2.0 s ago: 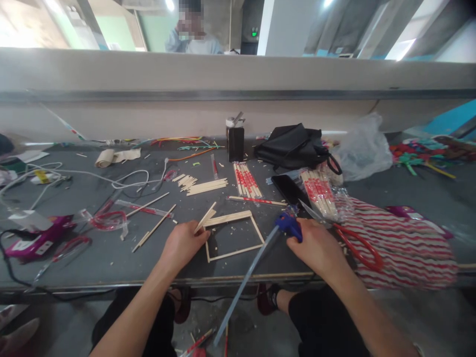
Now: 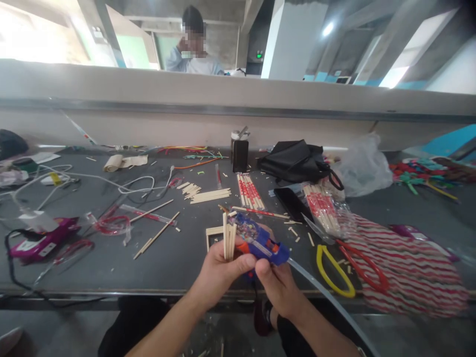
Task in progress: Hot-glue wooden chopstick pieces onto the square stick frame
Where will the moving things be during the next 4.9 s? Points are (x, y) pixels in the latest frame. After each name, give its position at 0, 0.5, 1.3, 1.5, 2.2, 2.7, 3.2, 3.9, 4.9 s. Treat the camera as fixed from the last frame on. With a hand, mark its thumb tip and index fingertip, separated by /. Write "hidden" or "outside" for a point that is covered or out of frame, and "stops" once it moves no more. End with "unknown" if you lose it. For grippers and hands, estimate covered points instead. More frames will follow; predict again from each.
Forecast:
blue hot glue gun: (258, 241) (245, 237) (246, 243) (246, 243) (247, 242) (244, 239) (274, 232) (290, 230) (288, 229)
bunch of wooden chopstick pieces: (229, 239) (217, 238) (219, 245) (219, 245) (221, 244) (220, 240) (234, 238) hidden (205, 222)
left hand: (257, 256)/(255, 255) (245, 251)/(247, 254) (247, 260)/(248, 274) (247, 260)/(247, 275) (249, 257)/(257, 268) (249, 253)/(252, 268) (254, 244)/(252, 264) unknown
right hand: (256, 262)/(245, 231) (279, 253)/(278, 264) (277, 261)/(276, 270) (277, 259)/(275, 269) (275, 255)/(272, 270) (267, 250)/(268, 262) (281, 230)/(267, 229) (285, 231)/(288, 247) (283, 229)/(291, 249)

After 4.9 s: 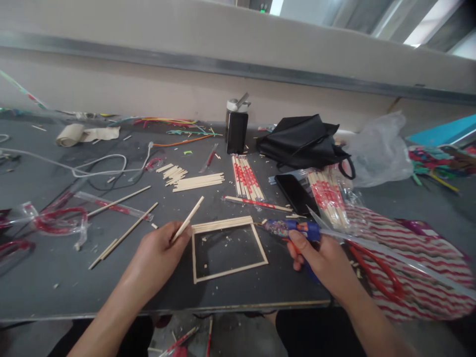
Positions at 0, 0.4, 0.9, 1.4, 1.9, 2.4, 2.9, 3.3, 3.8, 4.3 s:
blue hot glue gun: (295, 230) (294, 230) (296, 231) (307, 230) (230, 250) (224, 239) (224, 239) (224, 240) (225, 241) (231, 247)
left hand: (193, 229)/(184, 247) (192, 228)/(178, 251) (192, 230)/(178, 253) (188, 229)/(176, 249) (181, 233)/(176, 251) (183, 236)/(177, 256) (184, 236)/(178, 256) (184, 236)/(181, 252) (184, 235)/(178, 255) (180, 231)/(173, 249)
right hand: (290, 231)/(297, 255) (289, 231)/(298, 256) (290, 233)/(300, 259) (300, 232)/(305, 251) (224, 259)/(234, 264) (215, 245)/(228, 264) (215, 244)/(223, 257) (216, 246)/(218, 240) (215, 246)/(217, 241) (223, 256)/(231, 258)

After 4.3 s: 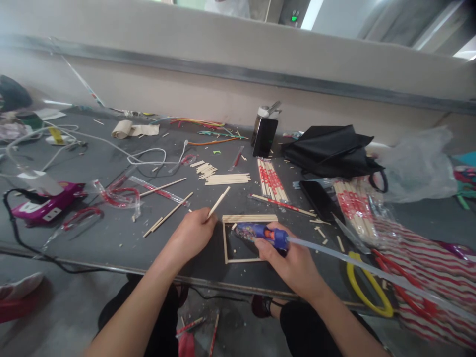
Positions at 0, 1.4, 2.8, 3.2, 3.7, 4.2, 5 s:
blue hot glue gun: (263, 235) (355, 242) stops
bunch of wooden chopstick pieces: (217, 204) (235, 217) (223, 210) (225, 210) stops
single wooden chopstick piece: hidden (271, 228) (254, 220) stops
left hand: (217, 216)/(210, 230) (244, 237)/(230, 248) (224, 225)/(216, 237) (224, 222)/(215, 234) stops
right hand: (258, 240)/(263, 244) (301, 221)/(295, 223) (285, 218)/(280, 221) (283, 221)/(279, 223) (286, 227)/(283, 227) (284, 226)/(280, 228) (284, 222)/(282, 229)

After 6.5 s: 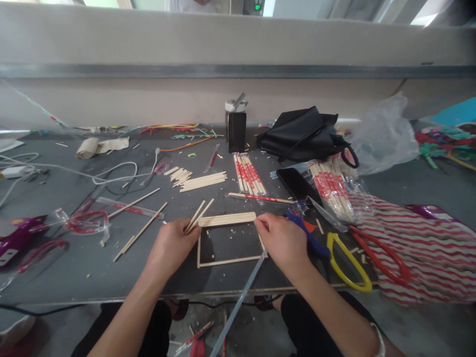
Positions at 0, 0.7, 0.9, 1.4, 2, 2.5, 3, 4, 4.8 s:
blue hot glue gun: (304, 228) (304, 228) (304, 228) (304, 228) (304, 228) (304, 228) (304, 228) (330, 226) (311, 239)
bunch of wooden chopstick pieces: (198, 216) (192, 215) (185, 202) (230, 229) (228, 230) (202, 217) (172, 198) (167, 198) (179, 204)
single wooden chopstick piece: hidden hidden hidden hidden (233, 248) (238, 230) (203, 194) (200, 192) (206, 205)
left hand: (199, 228)/(189, 240) (196, 226)/(187, 241) (189, 213)/(191, 223) (229, 240)/(222, 260) (225, 242)/(218, 259) (211, 232)/(208, 237) (185, 207)/(184, 219) (183, 208)/(182, 219) (191, 216)/(189, 225)
right hand: (261, 220)/(259, 226) (265, 219)/(262, 215) (271, 215)/(273, 219) (264, 224)/(263, 224) (248, 244)/(245, 249) (268, 229)/(265, 231) (327, 229)/(332, 211) (327, 229)/(324, 207) (302, 231)/(293, 248)

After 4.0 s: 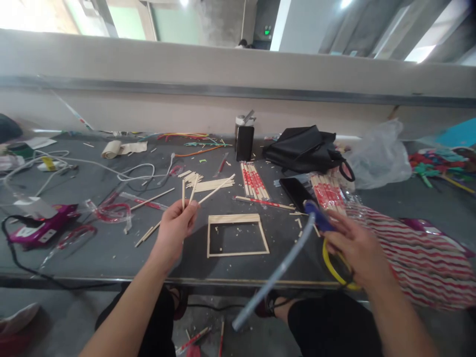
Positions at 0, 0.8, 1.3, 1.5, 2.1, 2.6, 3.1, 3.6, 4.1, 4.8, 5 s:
blue hot glue gun: (320, 218) (304, 229) (298, 228) (296, 228) (294, 227) (294, 227) (295, 228) (300, 228) (294, 227) (301, 224) (302, 225)
bunch of wooden chopstick pieces: (188, 193) (195, 201) (198, 201) stops
single wooden chopstick piece: (215, 190) (217, 203) (221, 205) stops
left hand: (201, 202)/(198, 212) (204, 211)/(202, 220) (207, 212)/(205, 221) stops
right hand: (322, 231)/(321, 212) (300, 229)/(292, 245) (291, 227)/(293, 252) (291, 228)/(293, 252) (288, 227)/(295, 255) (287, 227)/(296, 255) (287, 228)/(298, 256) (289, 229)/(301, 253) (285, 228)/(298, 252) (293, 226)/(299, 250) (291, 229)/(294, 253)

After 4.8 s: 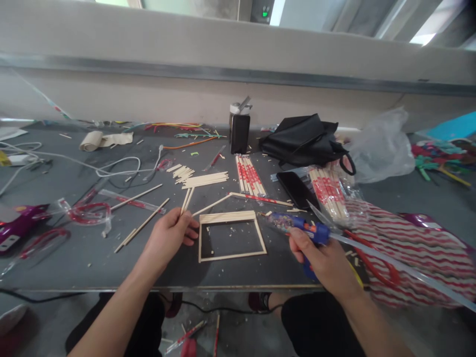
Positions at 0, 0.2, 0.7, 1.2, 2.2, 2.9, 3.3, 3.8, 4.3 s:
blue hot glue gun: (302, 227) (304, 229) (228, 233) (223, 231) (225, 231) (225, 230) (287, 224) (288, 234) (275, 231)
bunch of wooden chopstick pieces: (187, 200) (186, 202) (186, 202) (186, 203) (187, 202) (185, 200) (183, 198) (198, 207) (206, 209)
single wooden chopstick piece: (212, 204) (211, 205) (211, 206) (210, 206) (211, 207) (211, 204) (212, 205) (222, 215) (232, 226)
left hand: (196, 212)/(194, 224) (195, 212)/(194, 223) (194, 214)/(194, 224) (193, 214)/(194, 225) (192, 215)/(194, 226) (190, 212)/(190, 224) (190, 212)/(185, 226) (202, 217)/(195, 231) (207, 220)/(199, 237)
right hand: (292, 228)/(298, 254) (291, 232)/(293, 258) (221, 237)/(215, 236) (216, 233)/(216, 239) (221, 232)/(219, 245) (223, 233)/(224, 250) (269, 230)/(278, 226) (289, 238)/(295, 230) (259, 222)/(255, 227)

